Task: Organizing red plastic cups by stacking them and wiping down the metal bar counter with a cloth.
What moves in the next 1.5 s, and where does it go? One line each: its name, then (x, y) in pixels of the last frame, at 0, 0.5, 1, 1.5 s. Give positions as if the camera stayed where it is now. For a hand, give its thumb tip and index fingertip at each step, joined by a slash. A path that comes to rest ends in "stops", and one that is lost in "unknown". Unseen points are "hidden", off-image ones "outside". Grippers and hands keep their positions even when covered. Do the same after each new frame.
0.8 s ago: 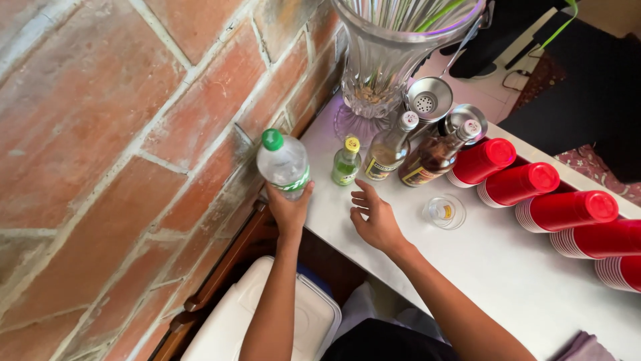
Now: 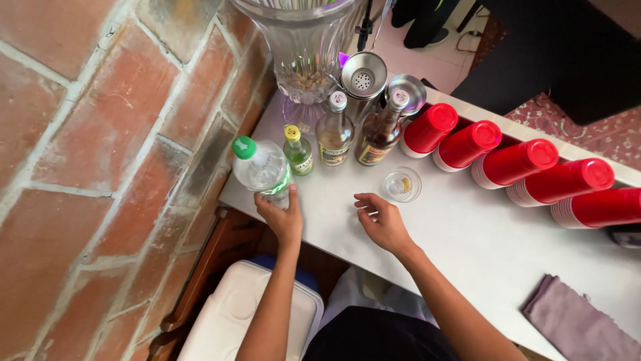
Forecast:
clear plastic Sprite bottle with green cap: (263, 170) (278, 175) (273, 157) (273, 157)
left hand: (295, 191)/(258, 190) (306, 201)/(269, 199) (366, 202)/(360, 190) (516, 230)/(522, 219)
right hand: (362, 213)/(357, 198) (351, 215)/(345, 195) (398, 209)/(396, 193) (534, 256)/(540, 243)

